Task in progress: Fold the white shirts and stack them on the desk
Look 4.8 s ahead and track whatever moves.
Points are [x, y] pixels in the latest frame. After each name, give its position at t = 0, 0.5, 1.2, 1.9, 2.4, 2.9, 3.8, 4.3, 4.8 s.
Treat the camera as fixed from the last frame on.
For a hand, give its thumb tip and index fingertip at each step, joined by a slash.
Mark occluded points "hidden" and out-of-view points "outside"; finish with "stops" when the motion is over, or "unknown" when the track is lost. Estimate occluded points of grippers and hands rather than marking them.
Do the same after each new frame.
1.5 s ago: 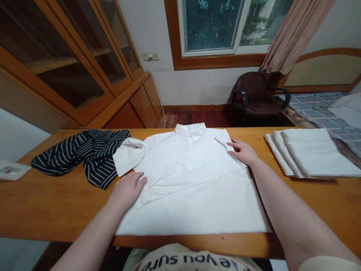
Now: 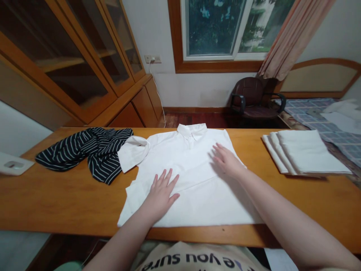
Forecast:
white collared shirt: [192, 175] [193, 173] [193, 176] [192, 175] [191, 175] [192, 175] [191, 178] [192, 179] [189, 183]
left hand: [176, 192]/[178, 176] [183, 181]/[181, 167] unknown
right hand: [215, 157]/[214, 147] [199, 160]/[200, 147] [216, 140]/[219, 130] [219, 136]/[227, 128] [201, 170]/[201, 156] [245, 177]/[247, 171] [260, 191]/[257, 196] [232, 155]/[237, 154] [227, 155]/[228, 156]

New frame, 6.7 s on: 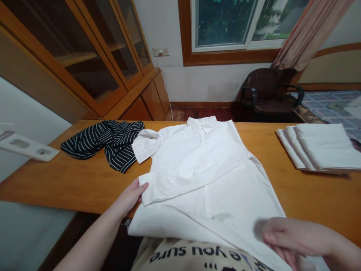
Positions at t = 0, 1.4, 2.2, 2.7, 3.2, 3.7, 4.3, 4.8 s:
white collared shirt: [203, 179] [205, 171] [207, 175] [206, 176] [206, 172] [207, 172] [208, 169] [207, 169]
left hand: [149, 182]/[149, 178] [186, 215]/[193, 199] [163, 242]/[169, 224] [172, 174]/[171, 162] [173, 174]/[172, 162] [161, 165]/[159, 161] [156, 163]/[155, 164] [161, 167]/[159, 160]

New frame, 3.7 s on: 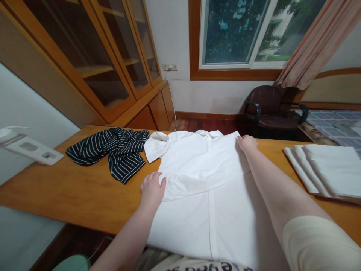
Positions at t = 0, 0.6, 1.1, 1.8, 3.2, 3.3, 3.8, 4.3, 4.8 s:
left hand: [163, 177]/[161, 173] [159, 176]/[157, 177] [163, 180]/[161, 172] [158, 183]/[155, 180] [167, 203]/[170, 187] [165, 206]/[169, 190] [165, 183]/[165, 177] [146, 157]/[147, 157] [182, 178]/[182, 164]
right hand: [239, 136]/[242, 139] [245, 135]/[247, 138] [230, 139]/[232, 133] [203, 152]/[204, 153] [241, 171]/[245, 161] [240, 173]/[245, 163] [219, 168]/[224, 159] [208, 172]/[212, 160] [216, 169]/[210, 169]

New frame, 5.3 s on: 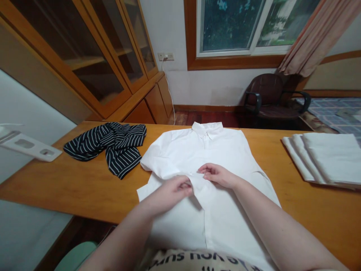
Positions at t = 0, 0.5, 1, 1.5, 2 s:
left hand: [192, 188]/[196, 182] [175, 166]/[176, 158] [157, 153]/[164, 149] [159, 153]/[166, 152] [160, 150]/[163, 151]
right hand: [204, 177]/[199, 172] [203, 184]/[199, 159] [206, 169]/[208, 174] [228, 178]/[230, 182] [236, 188]/[235, 192]

